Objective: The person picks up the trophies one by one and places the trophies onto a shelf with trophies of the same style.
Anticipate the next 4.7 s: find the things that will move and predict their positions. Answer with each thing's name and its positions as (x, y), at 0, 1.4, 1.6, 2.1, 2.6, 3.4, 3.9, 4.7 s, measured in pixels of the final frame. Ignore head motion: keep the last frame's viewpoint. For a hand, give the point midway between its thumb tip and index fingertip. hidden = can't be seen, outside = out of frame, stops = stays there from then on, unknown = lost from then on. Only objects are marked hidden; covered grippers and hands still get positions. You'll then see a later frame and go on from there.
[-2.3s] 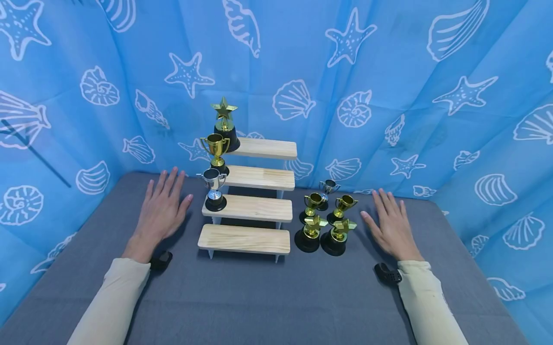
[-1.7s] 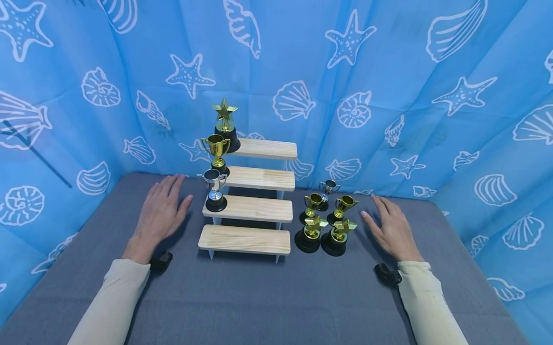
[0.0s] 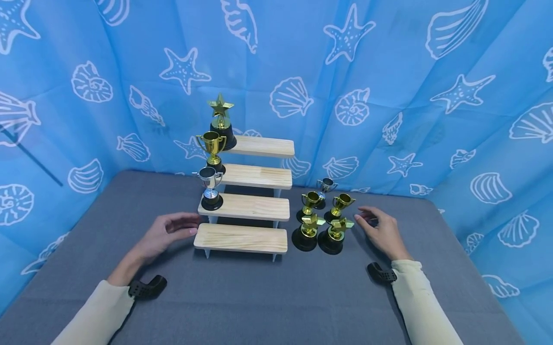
gold star trophy with black base: (334, 235) (334, 235) (334, 235) (334, 235) (334, 235) (333, 234) (336, 233) (349, 218)
left hand: (204, 222) (205, 236) stops
right hand: (362, 212) (355, 225) (354, 228) (343, 233) (341, 238) (341, 240) (344, 236) (355, 219)

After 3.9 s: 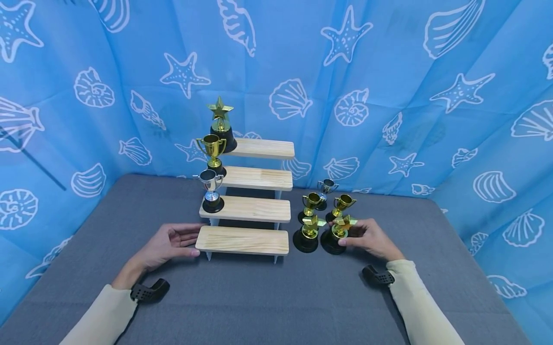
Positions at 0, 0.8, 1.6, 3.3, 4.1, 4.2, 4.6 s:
gold star trophy with black base: (338, 234) (350, 219) (351, 188) (299, 132) (277, 126) (275, 126) (269, 127)
right hand: (345, 237) (356, 220) (353, 188) (301, 136) (278, 128) (276, 128) (269, 129)

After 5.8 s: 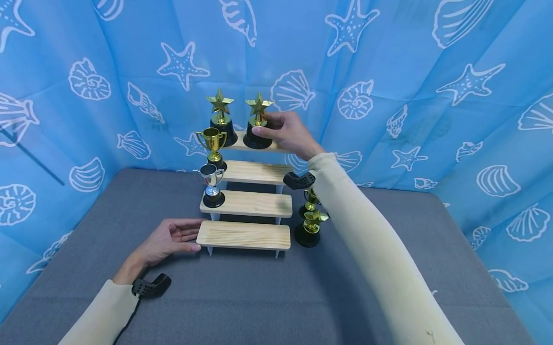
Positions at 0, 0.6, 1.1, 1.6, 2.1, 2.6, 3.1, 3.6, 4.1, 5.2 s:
right hand: (259, 125) (254, 125) (254, 124) (254, 123) (256, 122) (256, 123) (259, 122) (262, 123) (276, 127) (302, 150)

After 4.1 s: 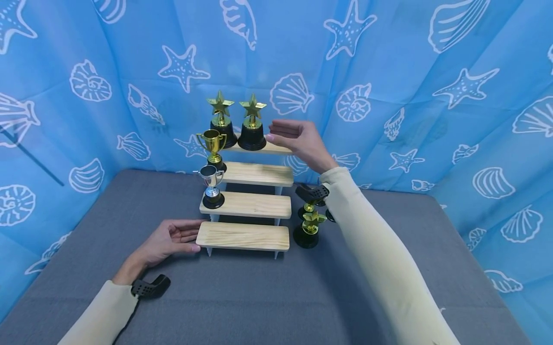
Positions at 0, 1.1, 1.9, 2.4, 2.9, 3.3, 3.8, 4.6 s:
right hand: (275, 129) (301, 152) (314, 187) (319, 201) (320, 213) (320, 219) (319, 224) (315, 228)

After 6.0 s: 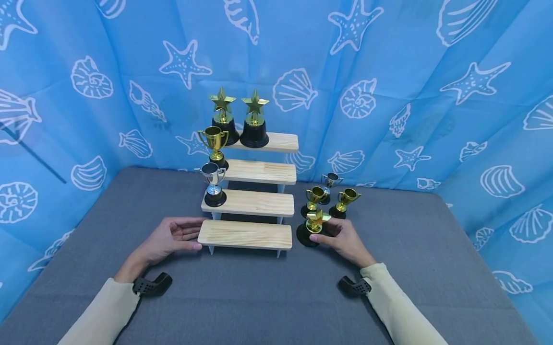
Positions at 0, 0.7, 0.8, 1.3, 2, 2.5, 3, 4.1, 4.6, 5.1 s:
gold star trophy with black base: (313, 227) (314, 227) (314, 226) (321, 218) (332, 208) (333, 195) (325, 175) (304, 139) (292, 134) (286, 132)
right hand: (317, 230) (318, 228) (318, 228) (325, 220) (336, 209) (333, 194) (327, 174) (305, 142) (293, 140) (287, 135)

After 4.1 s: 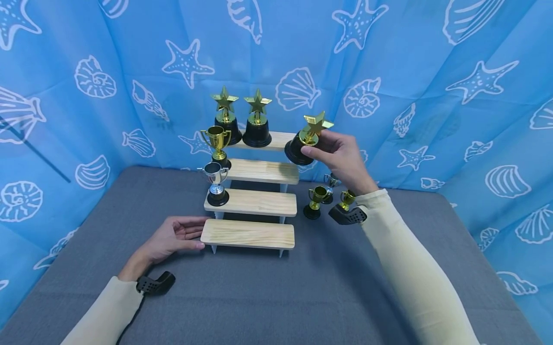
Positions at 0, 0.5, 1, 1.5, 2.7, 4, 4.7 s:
gold star trophy with black base: (307, 139) (295, 134) (289, 132) (290, 129) (289, 124) stops
right hand: (308, 142) (296, 139) (290, 135) (290, 132) (291, 127) (292, 126) (301, 127)

